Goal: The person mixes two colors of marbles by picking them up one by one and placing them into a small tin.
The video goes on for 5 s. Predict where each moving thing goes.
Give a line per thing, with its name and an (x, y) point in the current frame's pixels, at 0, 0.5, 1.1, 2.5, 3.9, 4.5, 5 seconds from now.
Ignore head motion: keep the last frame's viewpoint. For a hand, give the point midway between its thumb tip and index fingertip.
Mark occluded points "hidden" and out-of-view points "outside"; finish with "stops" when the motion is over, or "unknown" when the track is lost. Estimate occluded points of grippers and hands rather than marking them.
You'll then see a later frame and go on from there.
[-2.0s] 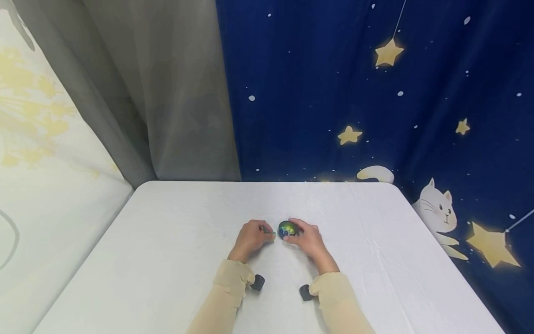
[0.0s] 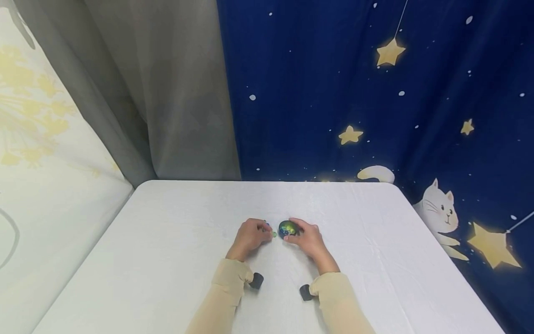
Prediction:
yellowish glass marble: (270, 230) (271, 223) (276, 219) hidden hidden hidden hidden
left hand: (266, 234) (268, 225) (272, 218) (276, 214) (271, 229) (271, 232) (271, 234)

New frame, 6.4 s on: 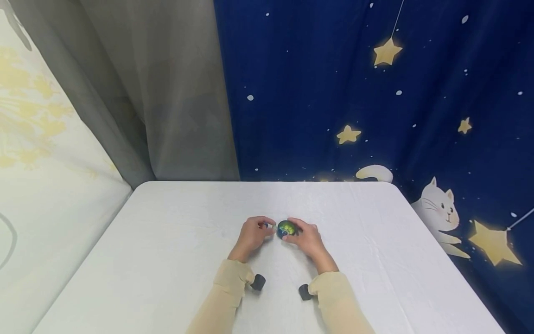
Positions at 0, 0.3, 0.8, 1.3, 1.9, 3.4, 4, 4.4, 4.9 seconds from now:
green glass marble: (274, 227) (274, 224) (275, 220) (277, 216) hidden hidden hidden hidden hidden
left hand: (270, 227) (270, 224) (271, 220) (273, 216) (276, 216) (256, 218) (253, 221) (253, 226) (253, 228)

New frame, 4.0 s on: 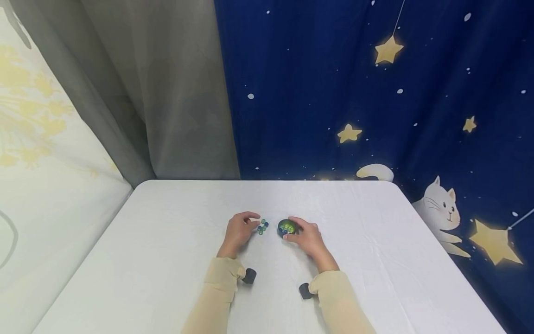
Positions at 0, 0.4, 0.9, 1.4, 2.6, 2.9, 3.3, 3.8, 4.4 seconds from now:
green glass marble: (259, 228) (259, 228) (260, 229) (260, 229) (260, 226) (262, 227) (262, 227) (265, 225) (270, 225)
left hand: (254, 220) (254, 225) (254, 227) (255, 229) (255, 227) (256, 227) (258, 226) (260, 226) (265, 225)

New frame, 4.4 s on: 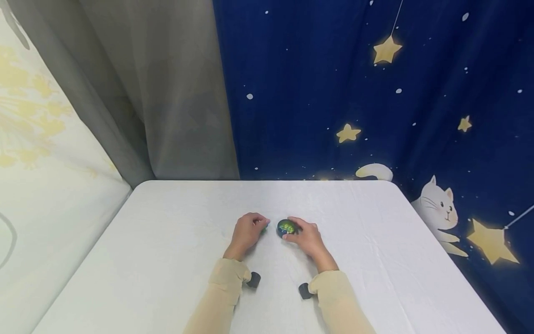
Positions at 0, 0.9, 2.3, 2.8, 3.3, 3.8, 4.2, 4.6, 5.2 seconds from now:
left hand: (262, 222) (270, 218) (273, 215) (262, 214) (257, 219) (254, 227) stops

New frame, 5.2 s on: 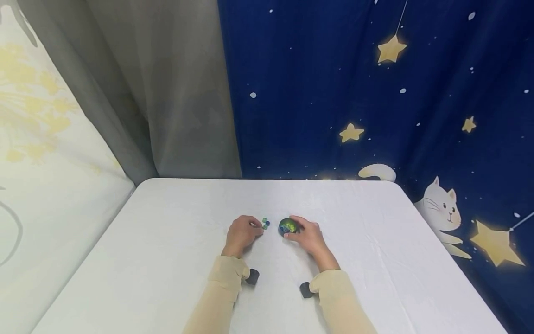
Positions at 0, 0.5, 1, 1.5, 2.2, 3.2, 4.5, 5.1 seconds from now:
green glass marble: (262, 228) (265, 222) (267, 219) (273, 218) (278, 216) hidden hidden hidden
left hand: (256, 230) (259, 225) (263, 220) (269, 219) (274, 215) (276, 215) (266, 221) (263, 227)

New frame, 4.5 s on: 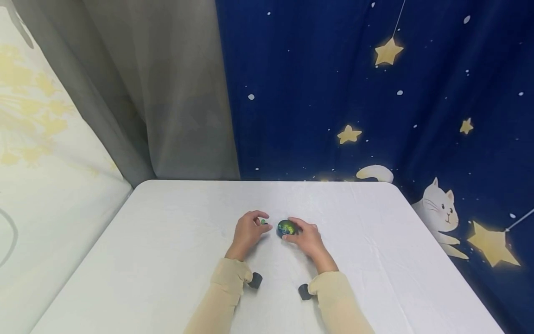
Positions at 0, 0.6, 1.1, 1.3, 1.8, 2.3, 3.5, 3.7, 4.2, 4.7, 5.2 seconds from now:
green glass marble: (263, 222) hidden hidden hidden (265, 227) (265, 226) (271, 218) (272, 216) (273, 214) (278, 216) hidden
left hand: (265, 223) (262, 228) (262, 231) (263, 233) (262, 232) (261, 232) (267, 219) (267, 216) (268, 214) (273, 215) (277, 216)

